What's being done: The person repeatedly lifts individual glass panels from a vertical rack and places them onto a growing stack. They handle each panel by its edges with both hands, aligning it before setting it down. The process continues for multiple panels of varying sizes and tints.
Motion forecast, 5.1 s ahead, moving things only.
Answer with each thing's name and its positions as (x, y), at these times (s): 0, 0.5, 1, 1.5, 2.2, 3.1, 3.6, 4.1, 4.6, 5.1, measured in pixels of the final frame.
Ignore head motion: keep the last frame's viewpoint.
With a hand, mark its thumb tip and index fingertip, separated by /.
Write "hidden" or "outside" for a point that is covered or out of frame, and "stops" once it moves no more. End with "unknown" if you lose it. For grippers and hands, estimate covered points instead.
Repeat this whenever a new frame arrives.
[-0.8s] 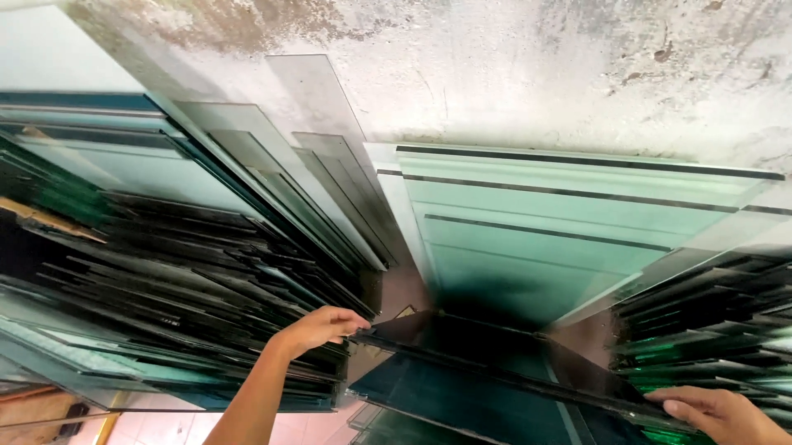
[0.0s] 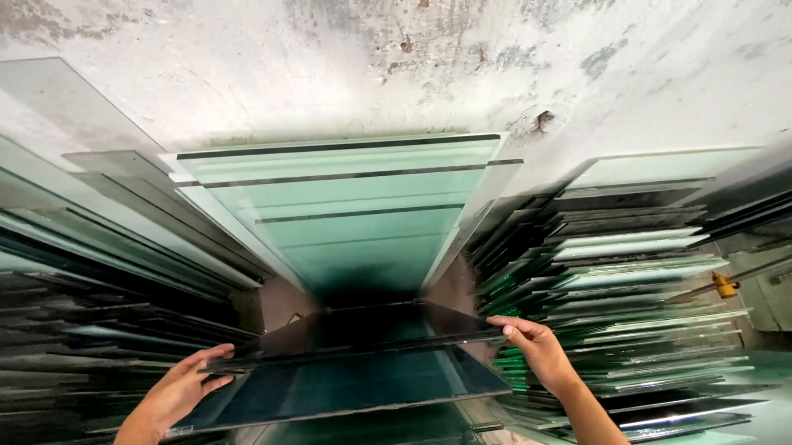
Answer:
wide dark tinted glass panel: (369, 329) (369, 326) (366, 333) (369, 333) (355, 313) (344, 279) stops
smoky grey glass panel: (369, 342) (367, 340) (364, 347) (364, 347) (360, 346) (370, 343) (358, 329) (357, 321) (338, 320) (338, 320)
tall blue tinted glass panel: (353, 383) (353, 383) (353, 383) (353, 383) (353, 383) (353, 383) (353, 383) (353, 383) (353, 383) (355, 365)
left hand: (210, 355)/(228, 348) (211, 345)/(229, 337) (212, 340)/(234, 346) (218, 351)/(229, 346) (233, 302)/(231, 301) (291, 366)/(303, 362) (292, 319)/(294, 323) (283, 314)/(290, 300) outside/(295, 384) (308, 358)/(327, 335)
right hand: (504, 329)/(490, 320) (503, 314)/(489, 310) (504, 327)/(491, 321) (503, 320)/(490, 314) (467, 277)/(465, 272) (476, 352)/(461, 345) (456, 311)/(453, 296) (443, 297)/(439, 290) outside/(408, 408) (412, 349)/(403, 337)

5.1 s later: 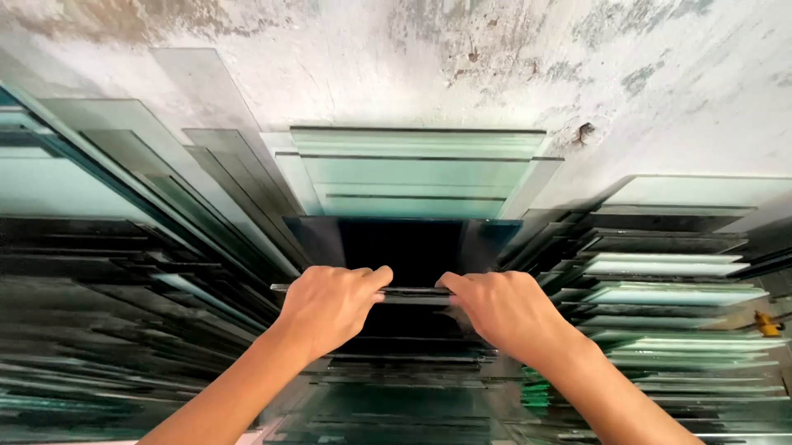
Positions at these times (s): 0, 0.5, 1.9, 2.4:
tall blue tinted glass panel: (402, 316) (409, 268) (405, 218) (405, 218)
small dark glass panel: (402, 346) (402, 346) (412, 326) (406, 320)
left hand: (373, 291)/(388, 278) (378, 236)/(392, 210) (388, 323)/(392, 325) (383, 298)/(391, 300)
right hand: (457, 295)/(450, 288) (456, 233)/(443, 216) (457, 329)/(458, 335) (457, 305)/(460, 303)

